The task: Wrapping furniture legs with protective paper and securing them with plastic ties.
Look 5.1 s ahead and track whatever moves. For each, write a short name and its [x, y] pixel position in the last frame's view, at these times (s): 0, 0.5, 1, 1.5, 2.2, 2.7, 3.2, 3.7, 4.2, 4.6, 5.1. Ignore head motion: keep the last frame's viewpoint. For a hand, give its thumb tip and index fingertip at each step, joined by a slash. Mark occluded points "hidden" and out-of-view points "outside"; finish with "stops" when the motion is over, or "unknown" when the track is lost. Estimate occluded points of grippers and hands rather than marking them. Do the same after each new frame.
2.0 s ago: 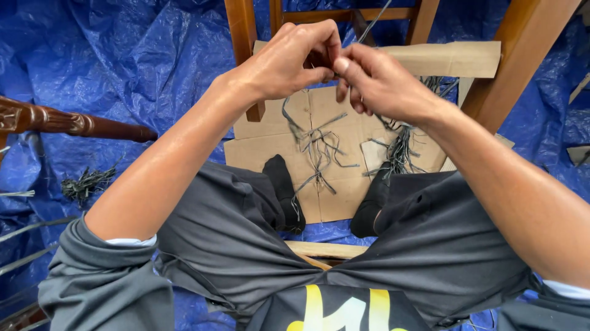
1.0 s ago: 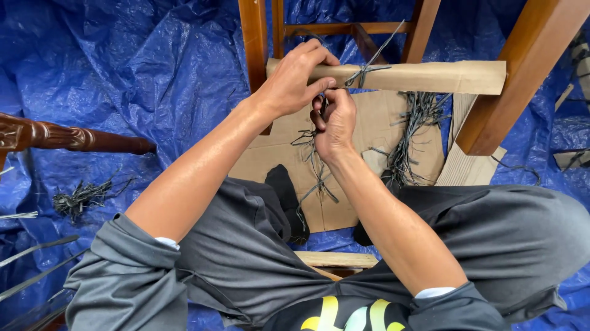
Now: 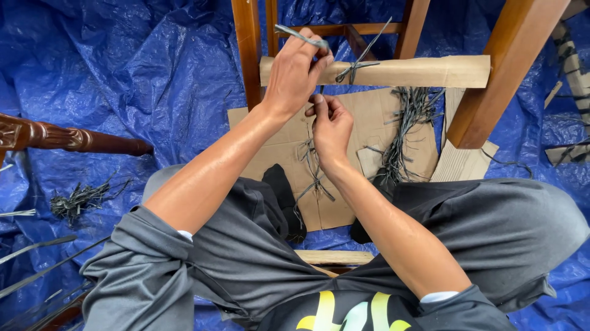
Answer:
dark grey plastic tie: [323, 64] [325, 73] [328, 55] [342, 68] [338, 51] [338, 61] [334, 63] [330, 72] [322, 71] [324, 56] [317, 48]
left hand: [330, 57]/[323, 54] [331, 78]/[328, 71] [337, 64]/[331, 59] [342, 78]/[331, 72] [340, 55]/[326, 52] [345, 63]/[332, 57] [336, 38]/[325, 37] [326, 32]/[319, 36] [332, 42]/[322, 40] [327, 52]/[317, 50] [322, 53]/[322, 48]
right hand: [320, 94]/[311, 99] [345, 62]/[346, 70] [334, 24]/[342, 32] [331, 26]/[337, 23] [341, 85]/[355, 73] [337, 79]/[329, 82] [333, 82]/[328, 81] [328, 61]/[325, 64] [317, 106]/[312, 114] [333, 73]/[336, 73] [324, 34]/[328, 47]

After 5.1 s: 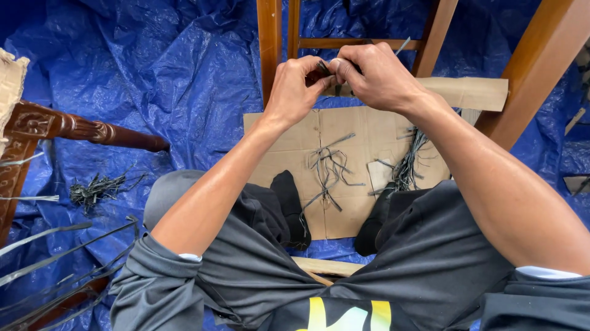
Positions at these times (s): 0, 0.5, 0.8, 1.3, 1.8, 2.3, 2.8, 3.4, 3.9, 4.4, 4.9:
dark grey plastic tie: [330, 74] [334, 73] [333, 75] [333, 73] [332, 78] [338, 93] [340, 90] [349, 88] [353, 88] [371, 78] [371, 78]
left hand: [334, 77]/[335, 73] [332, 77]/[326, 74] [327, 75]/[324, 68] [329, 64]/[322, 59] [323, 67]/[323, 73] [331, 87]/[324, 73] [328, 84]/[329, 69] [333, 89]/[322, 93] [328, 109]/[322, 109] [312, 158]/[315, 147] [311, 157]/[305, 148]
right hand: [338, 61]/[341, 73] [337, 76]/[336, 70] [335, 73]/[332, 71] [329, 74]/[333, 81] [334, 72]/[340, 82] [335, 81]/[339, 87] [346, 81]/[341, 75] [345, 68]/[349, 65] [351, 55]/[356, 56] [389, 61]/[403, 66] [442, 73]/[448, 75]

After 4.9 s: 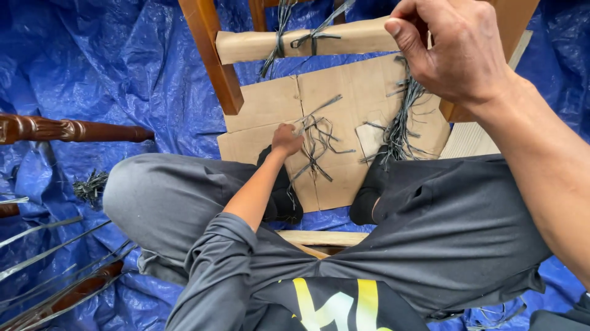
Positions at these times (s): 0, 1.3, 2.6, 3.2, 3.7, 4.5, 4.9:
dark grey plastic tie: [315, 112] [377, 38] [361, 57] [368, 63] [345, 48] [340, 37] [323, 26]
left hand: [302, 136]/[295, 128] outside [357, 34]/[359, 32] [383, 49]/[373, 42] [373, 16]/[365, 18] [343, 35]/[335, 19] [328, 74]/[320, 55]
right hand: [397, 21]/[404, 23] [369, 84]/[364, 98] [364, 65]/[357, 80] [372, 58]/[372, 47] [355, 106]/[370, 115] [359, 12]/[360, 14] outside/[355, 4]

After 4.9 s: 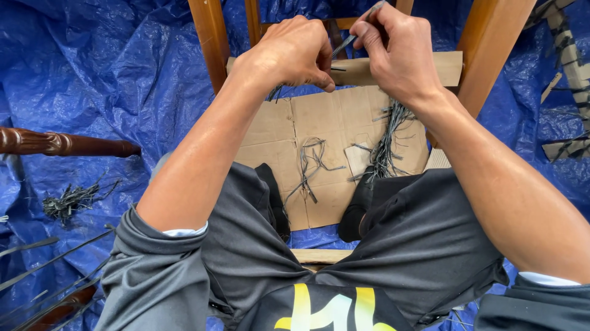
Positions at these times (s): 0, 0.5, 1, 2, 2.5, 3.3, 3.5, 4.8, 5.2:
dark grey plastic tie: [344, 46] [354, 76] [353, 85] [351, 83] [354, 64] [353, 63] [355, 61] [351, 60] [352, 70]
left hand: [328, 89]/[321, 71] [348, 55]/[347, 52] [371, 44]/[362, 42] [371, 59]/[361, 64] [366, 31]/[351, 41] [363, 24]/[346, 29] [363, 19]/[348, 23] [350, 62]/[338, 59] [339, 106]/[332, 106]
right hand: [359, 23]/[358, 28] [357, 92]/[358, 92] [353, 116]/[352, 112] [368, 72]/[369, 68] [363, 135]/[365, 146] [356, 64]/[348, 59] [354, 64]/[350, 66] [364, 52]/[361, 45] [369, 37]/[373, 37]

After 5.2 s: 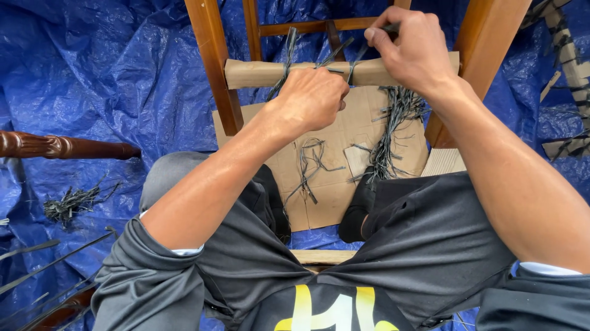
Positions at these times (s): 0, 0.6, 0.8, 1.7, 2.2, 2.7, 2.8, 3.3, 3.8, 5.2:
dark grey plastic tie: [353, 66] [353, 67] [354, 66] [352, 66] [347, 70] [347, 75] [348, 76] [352, 73] [352, 73] [338, 60]
left hand: [339, 103]/[332, 103] [336, 102]/[331, 100] [335, 101]/[329, 102] [357, 24]/[346, 27] [341, 63]/[346, 38] [344, 64]/[341, 41] [343, 65]/[338, 41] [340, 58]/[346, 51] [344, 62]/[346, 57] [344, 128]/[339, 122]
right hand: [370, 32]/[374, 33] [355, 56]/[361, 48] [356, 48]/[363, 45] [352, 64]/[350, 64] [354, 61]/[353, 66] [356, 65]/[359, 61] [357, 64]/[357, 58] [354, 61]/[362, 56] [354, 60]/[363, 57] [378, 22]/[377, 39]

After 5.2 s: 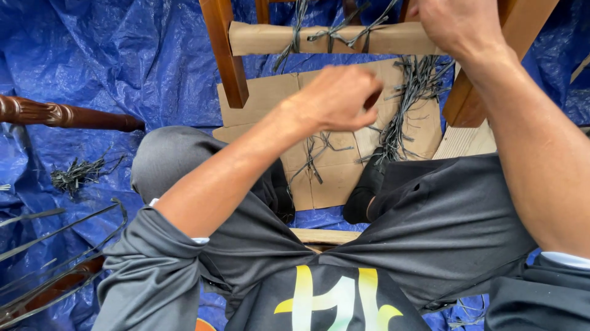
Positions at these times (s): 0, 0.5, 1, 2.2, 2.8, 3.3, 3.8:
dark grey plastic tie: [302, 169] [301, 171] [371, 139] [424, 57] [426, 31] [423, 36] [425, 31]
left hand: [364, 105]/[359, 99] [306, 178]/[304, 166] [373, 127]/[381, 126] [419, 13]/outside outside outside outside

